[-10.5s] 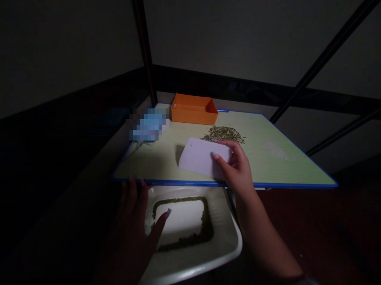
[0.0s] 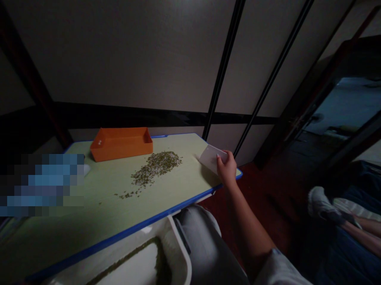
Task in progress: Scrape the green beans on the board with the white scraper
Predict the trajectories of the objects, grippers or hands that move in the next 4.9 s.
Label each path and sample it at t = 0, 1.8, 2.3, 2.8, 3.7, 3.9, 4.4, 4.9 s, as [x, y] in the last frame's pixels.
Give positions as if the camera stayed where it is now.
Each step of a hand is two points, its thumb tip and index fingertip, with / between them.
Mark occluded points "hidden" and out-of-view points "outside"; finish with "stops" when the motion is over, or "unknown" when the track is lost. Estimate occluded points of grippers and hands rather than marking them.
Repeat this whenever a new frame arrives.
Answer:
white plastic scraper: [213, 159] [211, 159] [201, 170] [177, 200] [171, 203] [176, 188] [166, 183] [142, 178]
right hand: [218, 156]/[220, 153] [216, 156]/[218, 153] [206, 165]/[208, 162] [184, 189]/[187, 183] [180, 192]/[183, 186] [185, 182]/[190, 176] [173, 179]/[176, 174] [150, 175]/[152, 171]

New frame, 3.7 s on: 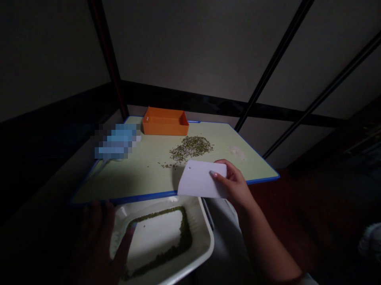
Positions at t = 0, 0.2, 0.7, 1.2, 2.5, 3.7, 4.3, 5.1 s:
white plastic scraper: [202, 179] [209, 168] [200, 161] [180, 152] [198, 164] [195, 173] [196, 167] [183, 172]
right hand: [213, 172]/[215, 167] [219, 164]/[223, 161] [207, 159]/[210, 156] [187, 150]/[189, 148] [207, 161]/[210, 153] [203, 167]/[204, 158] [204, 162]/[207, 155] [191, 164]/[192, 155]

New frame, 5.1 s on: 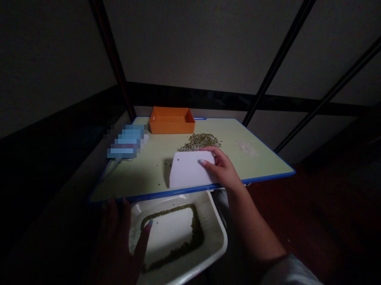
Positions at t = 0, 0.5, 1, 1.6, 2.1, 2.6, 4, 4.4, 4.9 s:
white plastic scraper: [192, 169] [167, 162] [169, 172] [206, 154] [208, 163] [209, 162] [200, 172] [208, 163] [203, 163]
right hand: [200, 162]/[201, 152] [176, 158]/[174, 148] [177, 165]/[177, 156] [216, 151]/[220, 143] [216, 157]/[218, 149] [215, 156]/[218, 149] [210, 166]/[211, 156] [219, 158]/[219, 151] [214, 159]/[214, 152]

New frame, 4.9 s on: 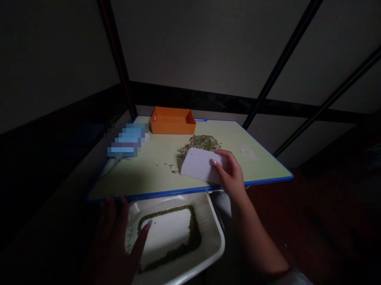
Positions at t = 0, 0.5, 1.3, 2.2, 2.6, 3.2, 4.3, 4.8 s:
white plastic scraper: [203, 165] [195, 172] [208, 159] [202, 165] [201, 164] [200, 165] [196, 173] [205, 161]
right hand: [214, 161]/[214, 154] [206, 166]/[205, 157] [221, 158]/[224, 149] [212, 162]/[213, 154] [212, 162]/[213, 154] [210, 163]/[211, 154] [207, 168]/[206, 160] [217, 158]/[222, 148]

